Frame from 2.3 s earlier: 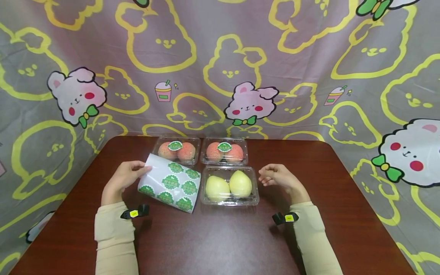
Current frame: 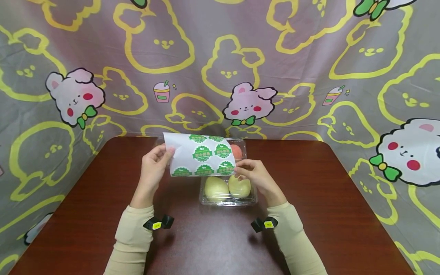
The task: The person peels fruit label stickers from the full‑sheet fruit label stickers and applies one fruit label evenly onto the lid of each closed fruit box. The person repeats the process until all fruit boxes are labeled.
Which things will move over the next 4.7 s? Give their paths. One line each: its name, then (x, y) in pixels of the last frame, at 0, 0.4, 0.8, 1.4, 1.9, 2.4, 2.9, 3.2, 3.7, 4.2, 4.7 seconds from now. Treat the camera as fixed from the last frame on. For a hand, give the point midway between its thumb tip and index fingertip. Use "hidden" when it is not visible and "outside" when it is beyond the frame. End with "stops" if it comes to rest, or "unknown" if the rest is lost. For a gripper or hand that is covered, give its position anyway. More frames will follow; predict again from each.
white sheet of green fruit labels: (199, 154) (205, 156) (210, 157) (203, 156) (207, 152) (203, 152) (201, 149) (201, 147) (201, 145) (202, 147) (207, 156)
round green fruit label sticker: (181, 172) (187, 168) (192, 163) (195, 162) (203, 159) (209, 163) (211, 163) (213, 164) stops
left hand: (173, 150) (182, 157) (189, 160) (192, 158) (200, 156) (207, 159) (210, 160) (211, 161) (212, 161) (213, 162) (213, 165)
right hand: (234, 169) (239, 165) (242, 163) (247, 158) (236, 158) (227, 162) (220, 165) (221, 164) (222, 165) stops

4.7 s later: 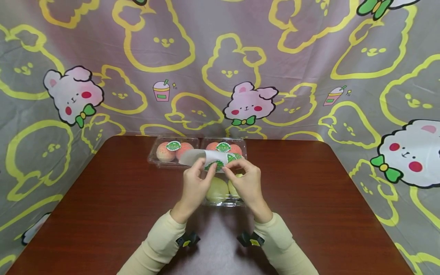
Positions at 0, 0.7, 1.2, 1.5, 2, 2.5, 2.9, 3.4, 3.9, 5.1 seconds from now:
white sheet of green fruit labels: (208, 157) (206, 158) (203, 159) (202, 160) (200, 160) (196, 159) (188, 158) (173, 160) (167, 164) (170, 189)
round green fruit label sticker: (215, 166) (215, 169) (213, 169) (212, 169) (209, 171) (207, 174) (210, 173) (214, 167) (215, 165) (222, 161)
left hand: (214, 165) (201, 158) (196, 155) (195, 155) (192, 153) (185, 149) (179, 148) (162, 147) (153, 152) (144, 183)
right hand: (224, 168) (225, 170) (222, 172) (222, 173) (219, 175) (216, 179) (218, 178) (222, 174) (224, 173) (230, 168)

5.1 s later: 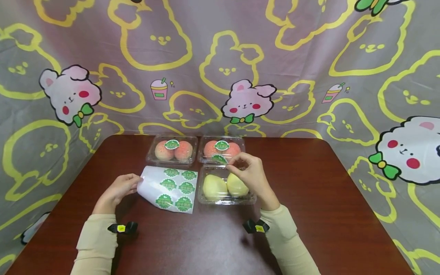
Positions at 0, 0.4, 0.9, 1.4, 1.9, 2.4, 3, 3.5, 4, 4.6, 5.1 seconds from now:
round green fruit label sticker: (219, 160) (221, 158) (226, 160) (227, 161) (228, 163) (228, 164) (226, 170) (225, 177) stops
left hand: (142, 182) (140, 191) (139, 189) (145, 181) (170, 177) (191, 172) (199, 172) stops
right hand: (228, 166) (230, 165) (235, 165) (236, 165) (238, 166) (237, 167) (235, 171) (233, 178) stops

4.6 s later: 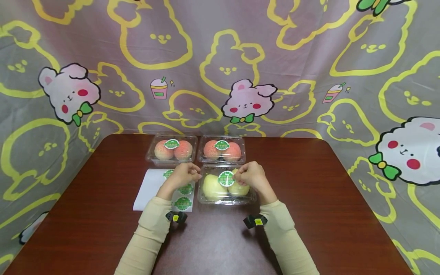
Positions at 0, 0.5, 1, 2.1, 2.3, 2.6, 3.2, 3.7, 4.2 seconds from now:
right hand: (235, 179) (236, 179) (236, 179) (235, 179) (236, 178) (235, 176) (227, 178) (221, 184) (220, 187)

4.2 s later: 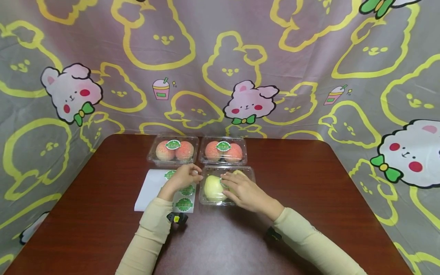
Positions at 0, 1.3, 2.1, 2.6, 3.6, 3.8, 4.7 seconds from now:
right hand: (221, 188) (228, 195) (232, 188) (238, 180) (256, 179) (257, 181) (256, 186)

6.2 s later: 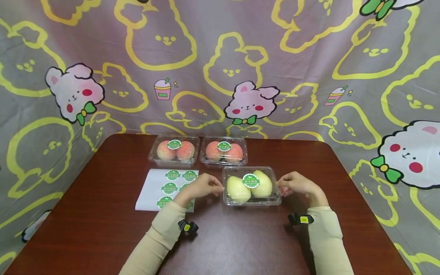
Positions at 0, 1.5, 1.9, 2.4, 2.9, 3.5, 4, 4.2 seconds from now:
round green fruit label sticker: (251, 180) (270, 179) (276, 178) (276, 178) (276, 175) (276, 169) (275, 165) (275, 165)
clear plastic box of yellow pears: (251, 187) (270, 185) (275, 184) (276, 184) (276, 181) (275, 175) (275, 171) (275, 171)
left hand: (223, 190) (243, 189) (249, 187) (251, 196) (252, 194) (253, 187) stops
right hand: (277, 187) (295, 188) (301, 188) (303, 194) (303, 191) (302, 182) stops

